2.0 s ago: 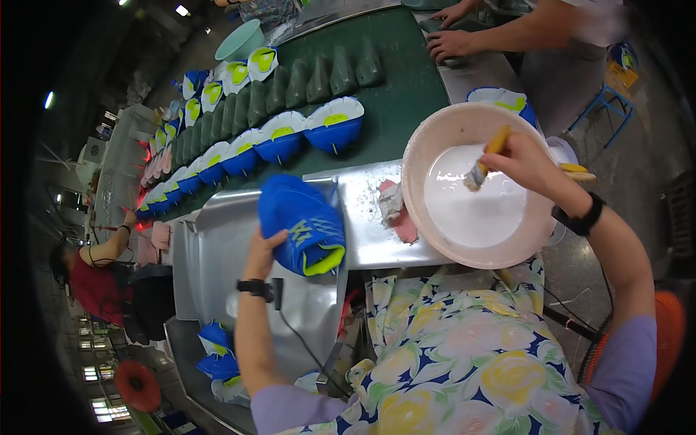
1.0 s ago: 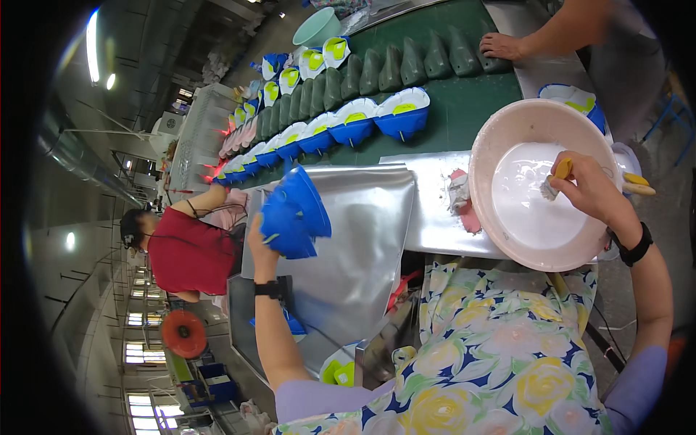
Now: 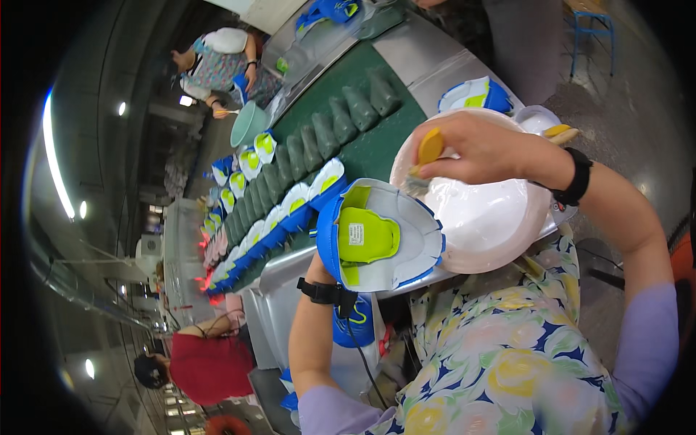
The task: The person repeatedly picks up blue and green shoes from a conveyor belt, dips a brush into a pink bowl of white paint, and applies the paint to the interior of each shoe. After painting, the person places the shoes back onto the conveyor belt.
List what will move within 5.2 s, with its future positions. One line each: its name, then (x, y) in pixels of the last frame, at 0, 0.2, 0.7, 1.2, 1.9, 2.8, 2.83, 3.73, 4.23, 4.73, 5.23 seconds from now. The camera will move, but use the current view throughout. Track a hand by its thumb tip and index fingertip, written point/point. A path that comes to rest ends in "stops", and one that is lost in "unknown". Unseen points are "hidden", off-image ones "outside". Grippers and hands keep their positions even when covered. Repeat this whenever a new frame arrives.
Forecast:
yellow-handled brush: (425, 159) (434, 146) (442, 161) (446, 170) (395, 178) (423, 173) (414, 171) (507, 206) (503, 208) (455, 162) (460, 175)
blue and green shoe upper: (378, 235) (369, 215) (369, 191) (354, 187) (399, 238) (390, 239) (391, 239) (316, 196) stops
blue and green shoe upper: (353, 323) (353, 323) (353, 323) (353, 323) (353, 323) (353, 323) (353, 323) (353, 323) (321, 319) (309, 294) (282, 287)
left hand: (335, 213)/(358, 199) (334, 199)/(355, 183) (354, 196)/(361, 178) (323, 195)/(322, 176) (365, 231)/(388, 200) (344, 220)/(363, 201) (345, 220)/(364, 201) (330, 217)/(317, 203) (352, 312)/(331, 303) (320, 290)/(318, 282) (306, 255)/(311, 242)
right hand: (428, 177)/(428, 163) (431, 162)/(436, 148) (433, 159)/(445, 164) (437, 176)/(442, 172) (397, 194)/(400, 183) (427, 194)/(429, 182) (420, 189)/(424, 178) (511, 210)/(512, 203) (505, 210)/(505, 204) (451, 170)/(462, 165) (459, 186)/(463, 176)

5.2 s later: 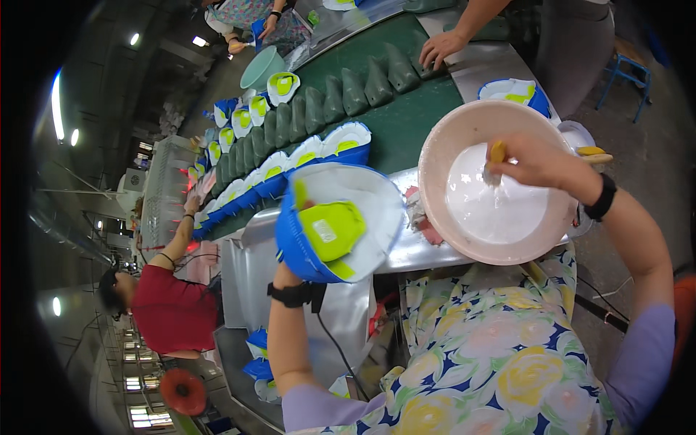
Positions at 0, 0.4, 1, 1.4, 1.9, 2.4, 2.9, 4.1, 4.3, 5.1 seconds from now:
yellow-handled brush: (495, 161) (484, 114) (493, 151) (515, 139) (457, 146) (499, 137) (478, 132) (560, 179) (553, 178) (540, 188)
blue and green shoe upper: (339, 222) (441, 184) (436, 135) (422, 168) (454, 207) (448, 209) (438, 220) (369, 136) stops
blue and green shoe upper: hidden hidden hidden hidden hidden hidden hidden hidden (306, 329) (336, 240)
blue and green shoe upper: hidden hidden hidden hidden hidden hidden hidden hidden (279, 315) (307, 220)
left hand: (308, 212)/(315, 198) (388, 168)/(402, 158) (371, 153)/(361, 135) (369, 152)/(380, 139) (417, 185)/(435, 173) (409, 180)/(423, 168) (375, 179)/(399, 173) (306, 216)/(284, 207) (291, 286)/(263, 274) (311, 252)/(310, 250)
right hand: (493, 171)/(497, 163) (483, 130)/(491, 120) (487, 146)/(491, 158) (511, 149)/(509, 137) (455, 163)/(461, 150) (491, 154)/(495, 144) (479, 144)/(488, 133) (559, 177)/(557, 178) (556, 175)/(554, 175) (544, 185)/(544, 183)

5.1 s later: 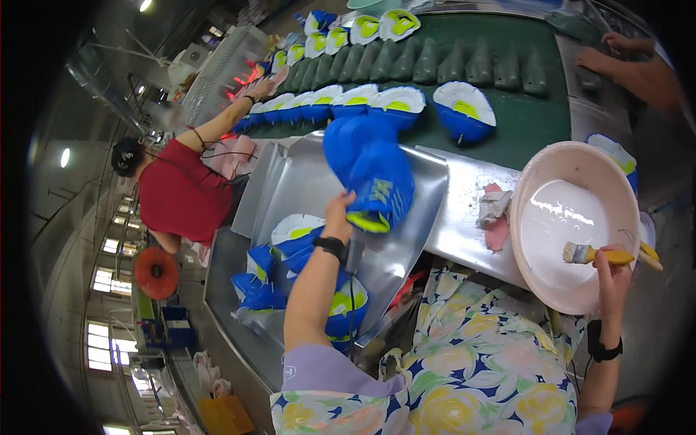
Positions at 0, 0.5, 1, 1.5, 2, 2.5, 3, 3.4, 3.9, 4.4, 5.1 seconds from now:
yellow-handled brush: (597, 256) (582, 196) (574, 232) (609, 189) (614, 201) (587, 219) (622, 212) (574, 219) (597, 224) (615, 223) (609, 249)
blue and green shoe upper: (381, 190) (398, 200) (361, 195) (562, 237) (572, 194) (619, 214) (567, 243) (573, 255) (583, 257) (576, 247) (509, 123)
blue and green shoe upper: (350, 136) (366, 150) hidden hidden hidden hidden hidden hidden hidden hidden hidden
left hand: (351, 191)/(349, 188) (376, 226)/(395, 208) (331, 201)/(319, 181) (475, 158)/(491, 153) (478, 149)/(486, 133) (498, 169)/(503, 139) (492, 163)/(515, 164) (519, 194)/(542, 206) (494, 173)/(521, 169) (509, 181)/(521, 170) (470, 132)/(468, 115)
right hand: (601, 255)/(602, 254) (580, 194)/(582, 199) (569, 241)/(575, 238) (601, 205)/(606, 191) (614, 200)/(612, 204) (587, 219)/(580, 223) (612, 223)/(621, 213) (569, 224)/(577, 215) (592, 231)/(599, 231) (607, 230)/(615, 222) (608, 250)/(611, 250)

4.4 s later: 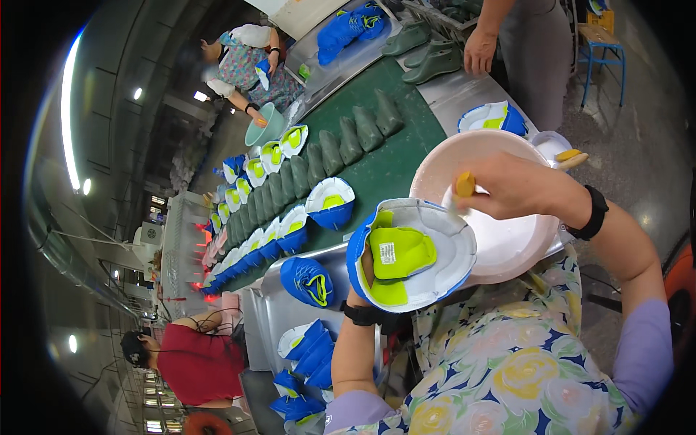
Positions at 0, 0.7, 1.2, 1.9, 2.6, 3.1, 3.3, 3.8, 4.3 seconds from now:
yellow-handled brush: (462, 194) (506, 204) (528, 186) (491, 207) (489, 190) (457, 150) (483, 147) (480, 182) (490, 166)
blue and green shoe upper: (411, 254) (362, 187) (361, 180) stops
blue and green shoe upper: (307, 282) (307, 282) (307, 282) (315, 286) (283, 265) (420, 225) (411, 212) (407, 196) (407, 227)
blue and green shoe upper: hidden hidden hidden (304, 267) (464, 246) (464, 246) (464, 246) (464, 246) hidden
left hand: (372, 236)/(386, 217) (357, 209)/(350, 197) (326, 240)/(324, 220) (310, 290)/(303, 282) (268, 273)/(265, 258) (375, 200)/(396, 187) (371, 200)/(382, 182) (366, 214)/(361, 193) (367, 211)/(376, 195)
right hand: (458, 206)/(462, 192) (503, 206)/(510, 202) (525, 184)/(530, 184) (490, 217)/(493, 209) (489, 199)/(492, 191) (459, 165)/(463, 154) (478, 158)/(488, 149) (472, 179)/(478, 184) (484, 179)/(483, 168)

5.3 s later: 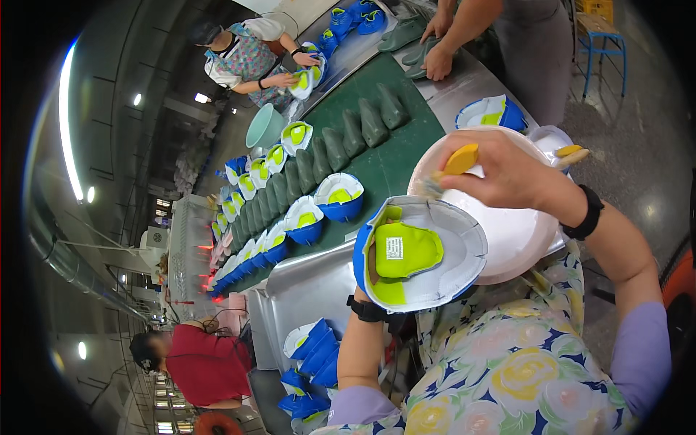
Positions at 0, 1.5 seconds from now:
yellow-handled brush: (450, 170) (517, 206)
blue and green shoe upper: (420, 253) (371, 177)
left hand: (366, 226)/(394, 213) (378, 250)/(368, 238)
right hand: (446, 186)/(452, 174) (518, 208)/(522, 203)

